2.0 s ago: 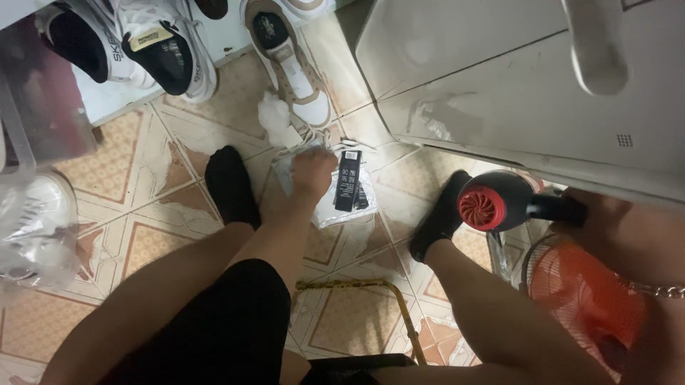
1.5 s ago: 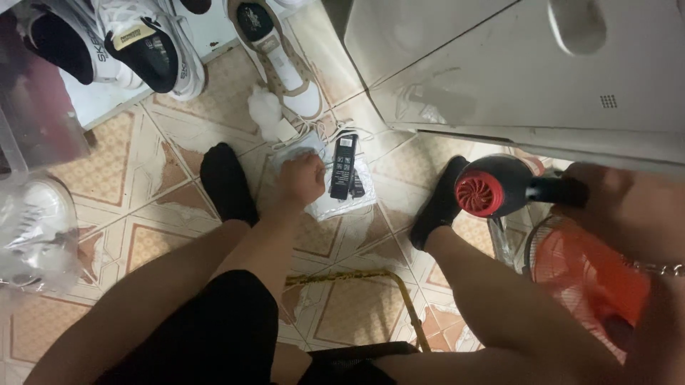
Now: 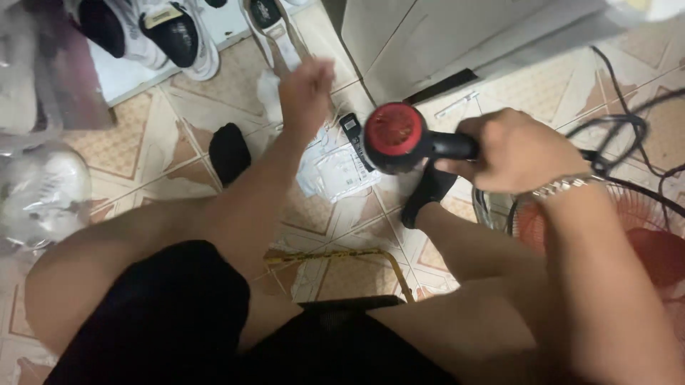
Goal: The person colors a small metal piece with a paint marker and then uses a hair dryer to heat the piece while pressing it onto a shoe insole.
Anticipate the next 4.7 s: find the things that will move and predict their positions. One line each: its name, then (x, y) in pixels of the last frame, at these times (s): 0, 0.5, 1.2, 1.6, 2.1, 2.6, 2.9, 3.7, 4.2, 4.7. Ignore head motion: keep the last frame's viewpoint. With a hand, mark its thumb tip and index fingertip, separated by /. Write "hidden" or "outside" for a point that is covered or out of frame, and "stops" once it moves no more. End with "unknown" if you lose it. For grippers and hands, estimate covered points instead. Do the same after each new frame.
black and red hair dryer: (407, 139) (384, 170) (382, 168) stops
left hand: (332, 76)/(333, 76) (393, 179)/(403, 142) (368, 187)/(367, 158) (368, 190)/(362, 170) (363, 183)/(363, 165) (360, 189)/(368, 152) (357, 191)/(357, 165) (358, 187)/(358, 160) (356, 183)/(360, 157) (353, 188)/(359, 157)
right hand: (446, 170)/(475, 164) (407, 195)/(433, 175) (393, 190)/(417, 169) (388, 196)/(419, 174) (385, 194)/(413, 170) (382, 195)/(407, 171) (380, 193)/(410, 169) (381, 197)/(401, 167) stops

